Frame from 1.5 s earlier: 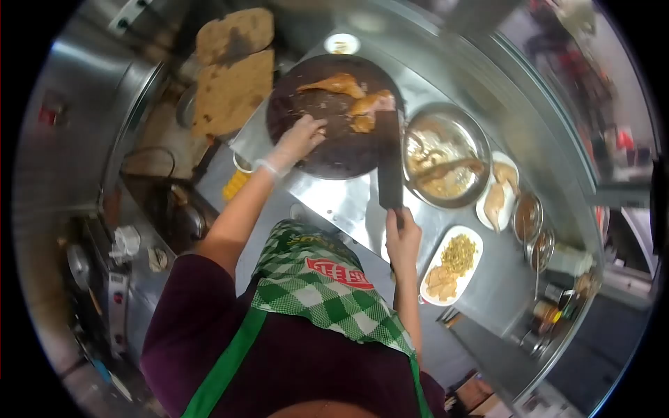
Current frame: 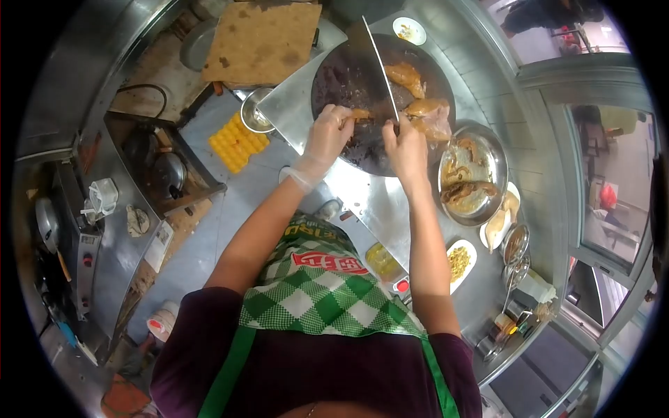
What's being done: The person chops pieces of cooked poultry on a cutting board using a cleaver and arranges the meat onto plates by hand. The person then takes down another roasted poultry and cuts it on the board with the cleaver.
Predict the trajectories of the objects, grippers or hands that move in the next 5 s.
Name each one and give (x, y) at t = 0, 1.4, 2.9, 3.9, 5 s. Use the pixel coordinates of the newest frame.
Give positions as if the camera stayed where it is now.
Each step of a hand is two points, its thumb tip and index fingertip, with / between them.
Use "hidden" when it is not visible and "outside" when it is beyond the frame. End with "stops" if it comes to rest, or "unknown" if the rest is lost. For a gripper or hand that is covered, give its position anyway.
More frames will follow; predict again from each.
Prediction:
steel cleaver: (376, 75) (367, 81) (372, 116) (415, 202) (371, 182)
small brown poultry wing piece: (359, 114) (353, 115) (359, 131) (375, 133) (368, 126)
left hand: (349, 120)/(348, 114) (348, 120)/(346, 114) (350, 128)/(347, 125) (394, 91)/(401, 80) (366, 132)/(377, 117)
right hand: (385, 124)/(387, 125) (378, 116)/(377, 114) (383, 157)/(385, 160) (405, 235)/(399, 239) (364, 225)/(367, 223)

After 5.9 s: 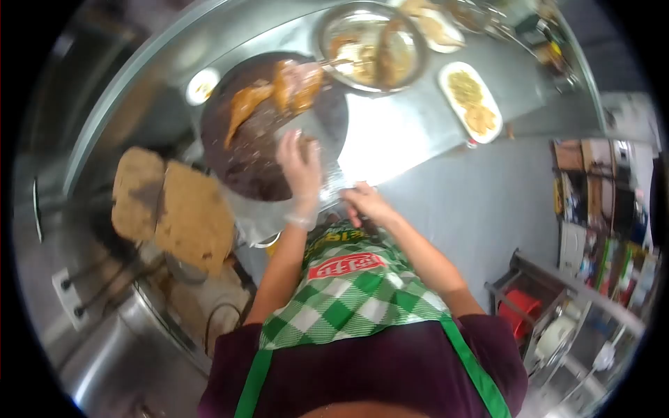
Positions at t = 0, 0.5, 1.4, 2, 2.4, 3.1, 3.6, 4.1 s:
steel cleaver: (324, 172) (484, 137) (503, 111) (504, 111) (508, 115) (524, 126) (527, 131) (524, 120)
small brown poultry wing piece: (306, 147) (481, 106) (472, 87) (471, 94) (470, 92) (459, 90) stops
left hand: (316, 145)/(299, 131) (483, 110)/(482, 95) (466, 83)/(453, 74) (465, 88)/(469, 77) (467, 92)/(469, 80) (466, 108)/(456, 105) (476, 107)/(469, 107) (470, 93)/(465, 89)
right hand: (341, 193)/(344, 201) (482, 162)/(479, 166) (517, 138)/(515, 141) (518, 136)/(514, 139) (523, 140)/(519, 143) (531, 152)/(530, 157) (533, 158)/(531, 161) (532, 148)/(529, 152)

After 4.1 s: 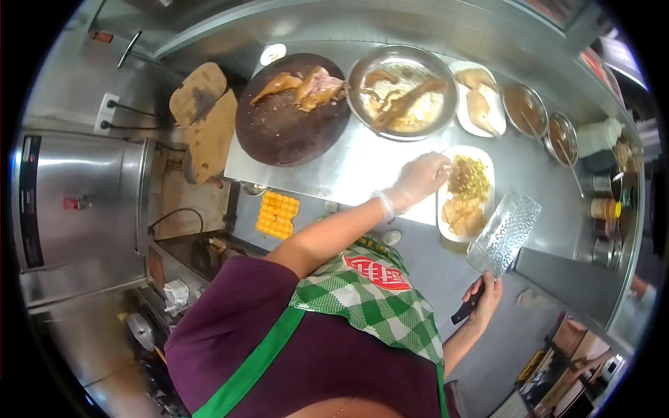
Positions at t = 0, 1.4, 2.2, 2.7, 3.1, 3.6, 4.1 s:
steel cleaver: (502, 238) (449, 216) (335, 147) (259, 119) (254, 119) (253, 122) (254, 110)
curved brown poultry wing piece: (379, 76) (383, 62) (290, 140) (278, 143) (276, 140) (278, 142) (279, 134)
left hand: (446, 171)/(445, 166) (389, 62)/(385, 62) (282, 149)/(279, 142) (274, 147)/(270, 149) (271, 147)/(272, 148) (273, 145)/(272, 147) (274, 139)/(275, 139)
right hand: (488, 271)/(485, 273) (431, 254)/(431, 252) (333, 191)/(337, 192) (272, 141)/(281, 139) (270, 136)/(278, 134) (269, 140)/(278, 137) (265, 134)/(272, 132)

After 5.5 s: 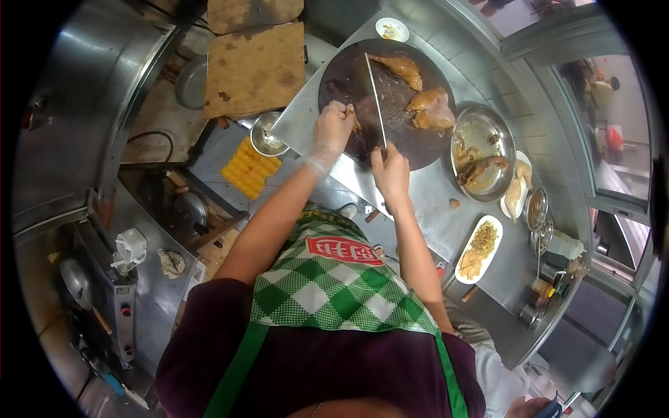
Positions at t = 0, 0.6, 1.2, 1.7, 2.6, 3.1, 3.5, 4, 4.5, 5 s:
steel cleaver: (371, 109) (345, 112) (410, 175) (403, 180) (477, 291) (471, 293) (471, 297) (473, 301) (480, 296) (483, 301)
curved brown poultry wing piece: (353, 118) (361, 125) (368, 132) (422, 181) (482, 248) (480, 244) (481, 237) stops
thin brown poultry wing piece: hidden hidden hidden (457, 143) (457, 143) (457, 143) (457, 143) (427, 160) (379, 117) (401, 122)
left hand: (351, 115)/(345, 112) (343, 116)/(339, 112) (367, 121)/(369, 110) (405, 163)/(417, 148) (482, 252)/(493, 248) (477, 252)/(484, 252) (475, 253)/(479, 253) (457, 181)/(457, 171) (395, 134)/(392, 123) (404, 144)/(421, 133)
right hand: (377, 149)/(379, 144) (365, 151)/(369, 150) (401, 207)/(396, 208) (388, 212)/(383, 213) (463, 310)/(460, 309) (456, 312)/(453, 312) (456, 316)/(453, 316) (459, 318)/(456, 318) (467, 314)/(463, 315) (469, 317)/(466, 318)

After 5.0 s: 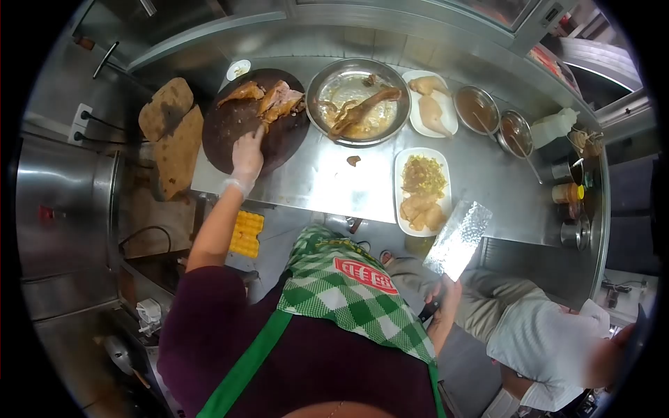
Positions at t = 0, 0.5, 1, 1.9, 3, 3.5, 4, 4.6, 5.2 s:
steel cleaver: (457, 246) (458, 240) (445, 208) (402, 196) (414, 231) (446, 257) (434, 279) (437, 276) (432, 247)
thin brown poultry wing piece: (262, 129) (249, 139) stops
left hand: (253, 142)/(259, 125) (356, 162)/(358, 158) (273, 118)/(268, 112) (321, 90)/(323, 88) (344, 105)/(342, 103) (393, 114)/(397, 113) (423, 187)/(422, 189) (420, 188)/(421, 188) (336, 132)/(342, 131)
right hand: (447, 274)/(444, 277) (449, 271)/(448, 270) (436, 243)/(435, 247) (395, 235)/(393, 239) (396, 266)/(394, 269) (423, 284)/(420, 287) (410, 300)/(406, 302) (415, 299)/(412, 299) (408, 276)/(409, 274)

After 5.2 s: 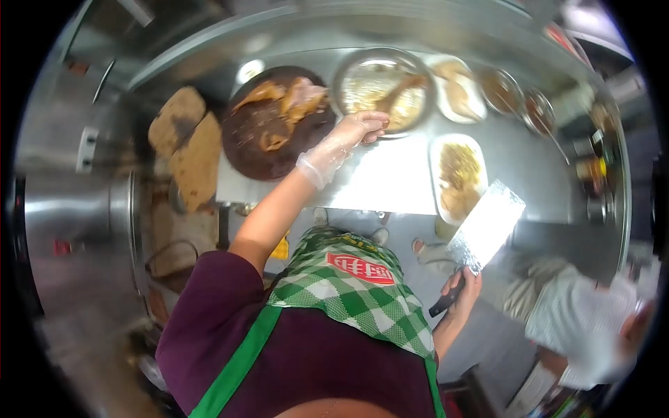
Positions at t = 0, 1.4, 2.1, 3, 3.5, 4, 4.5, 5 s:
steel cleaver: (485, 232) (323, 174) (334, 166) (301, 164) (302, 154) (314, 146) (251, 142) (242, 103)
roasted poultry leg: (262, 93) (262, 93) (262, 93) (262, 93) (262, 93) (262, 93) (246, 99) (247, 131)
thin brown poultry wing piece: (273, 141) (285, 151) hidden hidden hidden (289, 130) (289, 130) hidden
roasted poultry breast strip: (294, 96) (294, 96) (294, 96) (296, 87) (268, 146) (285, 96) stops
left hand: (380, 122)/(384, 121) (283, 149)/(283, 130) (305, 141)/(306, 127) (294, 92)/(283, 82) (258, 156)/(255, 136) (274, 94)/(269, 80) (229, 112)/(228, 107) (228, 142)/(228, 141)
right hand: (466, 265)/(465, 262) (325, 208)/(326, 211) (333, 201)/(333, 206) (306, 198)/(308, 199) (305, 186)/(309, 188) (311, 183)/(314, 188) (260, 164)/(267, 170) (255, 127)/(263, 125)

